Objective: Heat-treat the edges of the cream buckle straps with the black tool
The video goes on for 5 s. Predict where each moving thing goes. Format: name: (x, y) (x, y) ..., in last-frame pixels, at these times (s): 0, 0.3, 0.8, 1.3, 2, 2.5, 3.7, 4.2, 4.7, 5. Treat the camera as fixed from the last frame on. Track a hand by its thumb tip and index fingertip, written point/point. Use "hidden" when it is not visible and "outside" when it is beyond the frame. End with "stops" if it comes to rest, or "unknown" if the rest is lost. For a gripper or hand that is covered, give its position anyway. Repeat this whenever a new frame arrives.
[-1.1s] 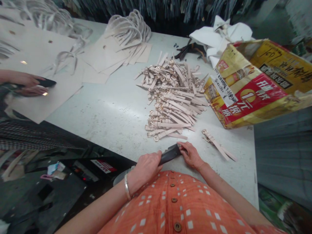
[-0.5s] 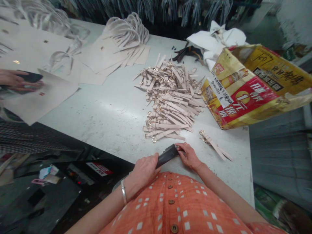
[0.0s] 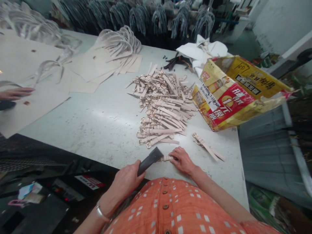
black nozzle tool: (150, 160) (144, 163) (143, 164) (140, 168) (148, 167) (148, 167) (149, 167) (149, 163) (149, 160) (151, 163)
cream buckle strap: (168, 159) (194, 144) (207, 146) stops
cream buckle strap: (164, 141) (164, 141) (164, 141) (155, 146) (165, 160) (164, 161) (165, 159) stops
left hand: (143, 172)/(140, 169) (138, 176)/(135, 175) (137, 178)/(134, 177) (134, 183)/(131, 181) (139, 181)/(138, 177) (140, 181)/(140, 177) (142, 180)/(141, 177) unknown
right hand: (172, 161)/(169, 156) (195, 146)/(194, 142) (183, 144)/(179, 138) (159, 148)/(156, 146) (167, 161)/(165, 159) (164, 162)/(163, 160) (167, 154)/(165, 152) (169, 159)/(169, 155) stops

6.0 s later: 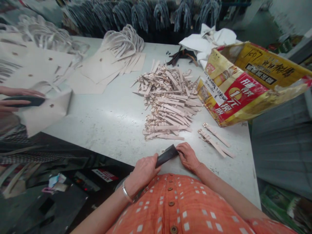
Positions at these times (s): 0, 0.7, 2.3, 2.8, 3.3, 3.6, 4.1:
black nozzle tool: (167, 155) (166, 155) (163, 151) (165, 150) (166, 150) (155, 149) (156, 154)
cream buckle strap: (178, 151) (178, 151) (175, 151) (177, 149) (179, 149) (171, 152) (172, 152)

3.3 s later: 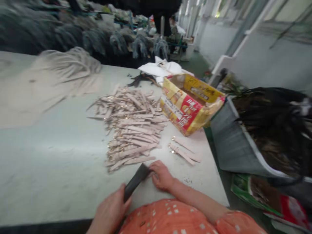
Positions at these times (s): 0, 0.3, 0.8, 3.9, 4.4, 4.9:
black nozzle tool: (137, 179) (122, 183) (123, 191) hidden hidden (98, 212)
cream buckle strap: (151, 173) (142, 179) (144, 179) hidden hidden hidden
small bunch of cream buckle straps: (183, 150) (183, 150) (183, 150) (192, 112) hidden hidden
left hand: (129, 196)/(125, 190) (115, 202)/(111, 200) (113, 210)/(111, 207) unknown
right hand: (153, 178)/(147, 173) (152, 179)/(146, 174) (147, 180)/(146, 176) (186, 119)/(181, 107) unknown

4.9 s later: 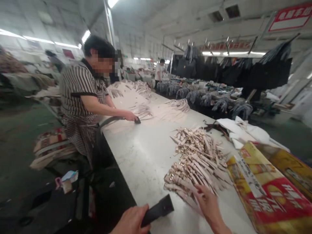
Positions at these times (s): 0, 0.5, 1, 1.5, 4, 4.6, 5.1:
black nozzle tool: (158, 211) (155, 209) (156, 207) (162, 216) (165, 213) (172, 228) (176, 221)
cream buckle strap: hidden (179, 189) (180, 208) (179, 218) (180, 221) (187, 229) (189, 224)
left hand: (148, 228)/(151, 211) (146, 223)/(145, 214) (147, 221)/(145, 215) (151, 228)/(150, 223) (154, 225)/(156, 213) outside/(159, 233) (164, 233)/(163, 225)
right hand: (200, 193)/(198, 187) (187, 186)/(186, 179) (186, 214)/(184, 208) (181, 224)/(180, 216) (185, 231)/(181, 221) outside/(188, 222) outside/(192, 216)

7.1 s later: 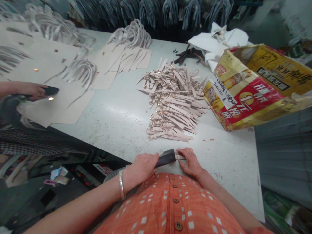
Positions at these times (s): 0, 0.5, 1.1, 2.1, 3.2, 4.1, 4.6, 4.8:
black nozzle tool: (165, 159) (164, 156) (166, 152) (157, 151) (168, 161) (159, 160) (164, 157) (155, 157)
cream buckle strap: (179, 157) (179, 157) (179, 157) (169, 158) (178, 157) (176, 160) (175, 160) (181, 155)
left hand: (156, 170)/(156, 162) (155, 167)/(155, 162) (158, 160)/(156, 157) (150, 162)/(147, 158) (160, 172)/(158, 166) (153, 172)/(149, 168) (157, 168)/(154, 164) (148, 169)/(145, 166)
right hand: (181, 162)/(177, 152) (181, 161)/(177, 150) (181, 160)/(178, 149) (177, 157)/(175, 155) (180, 161)/(176, 151) (181, 160)/(175, 152) (181, 159)/(177, 155) (192, 155)/(188, 151)

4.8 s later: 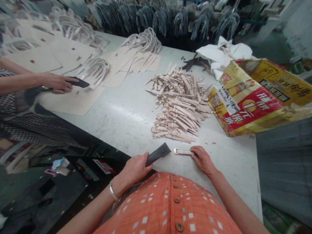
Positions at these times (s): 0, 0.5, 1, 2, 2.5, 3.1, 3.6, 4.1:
black nozzle tool: (158, 154) (153, 155) (155, 158) (161, 162) (159, 163) (155, 161) (153, 166) (154, 165)
cream buckle strap: (184, 152) (215, 147) stops
cream buckle strap: hidden hidden (175, 137) (175, 157) (173, 157) (173, 154) (169, 157) (170, 153)
left hand: (151, 165)/(148, 162) (147, 166)/(143, 165) (149, 169)/(145, 168) (158, 174)/(153, 170) (155, 174)/(151, 170) (147, 174)/(145, 171) (146, 178)/(144, 174) (146, 178)/(143, 175)
right hand: (193, 156)/(190, 151) (202, 145)/(202, 139) (178, 139)/(177, 135) (178, 159)/(175, 156) (176, 160)/(174, 157) (173, 156)/(173, 154) (174, 160)/(171, 157) (172, 159)/(168, 151)

